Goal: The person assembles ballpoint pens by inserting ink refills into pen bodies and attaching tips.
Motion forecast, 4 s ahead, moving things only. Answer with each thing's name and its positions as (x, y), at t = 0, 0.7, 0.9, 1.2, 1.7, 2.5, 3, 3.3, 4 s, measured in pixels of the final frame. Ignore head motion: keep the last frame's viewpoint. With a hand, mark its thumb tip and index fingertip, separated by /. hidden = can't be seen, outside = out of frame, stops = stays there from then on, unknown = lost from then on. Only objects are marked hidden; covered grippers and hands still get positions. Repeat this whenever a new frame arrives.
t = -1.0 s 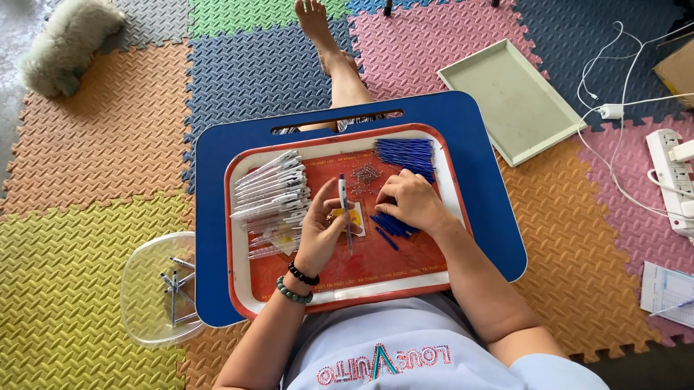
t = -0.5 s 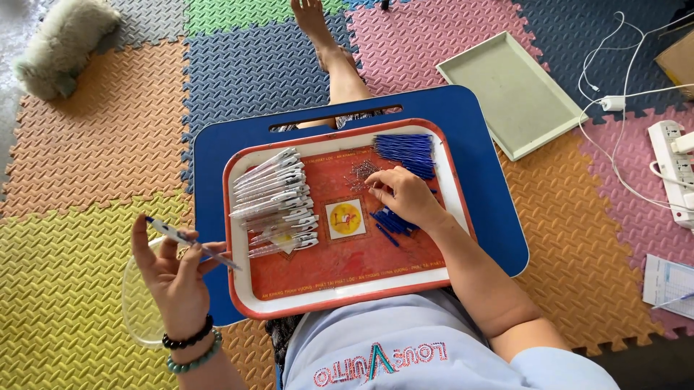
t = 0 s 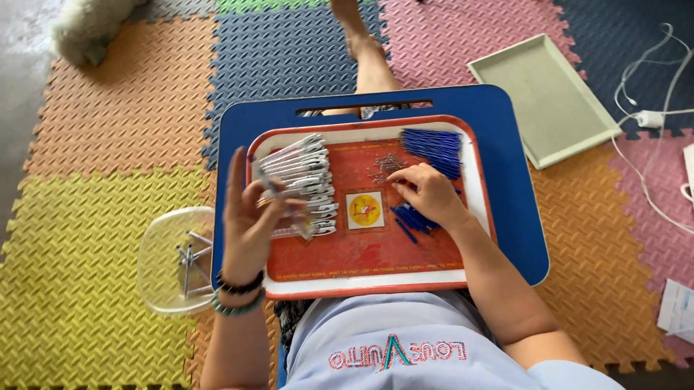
assembled white pen with blue clicker: (282, 202) (301, 182) (300, 182) (305, 186) (295, 196) (173, 259) (190, 273) stops
empty white and clear pen barrel: hidden hidden hidden hidden hidden (300, 233) (304, 234) (302, 240) (383, 215)
small metal spring: hidden hidden hidden hidden hidden hidden hidden (387, 176) (403, 166)
left hand: (280, 199)/(235, 154) (305, 187)/(268, 141) (304, 187)/(267, 140) (306, 186)/(273, 141) (287, 192)/(263, 148) (166, 252)/(141, 231) (300, 246)/(301, 236) (294, 241)/(299, 234) (384, 218)/(388, 193)
right hand: (393, 187)/(391, 181) (393, 183)/(391, 179) (393, 182)/(391, 180) (393, 183)/(391, 181) (391, 186)/(388, 181) (394, 186)/(389, 178) (394, 186)/(389, 178) (396, 181)/(390, 174) (408, 164)/(413, 157)

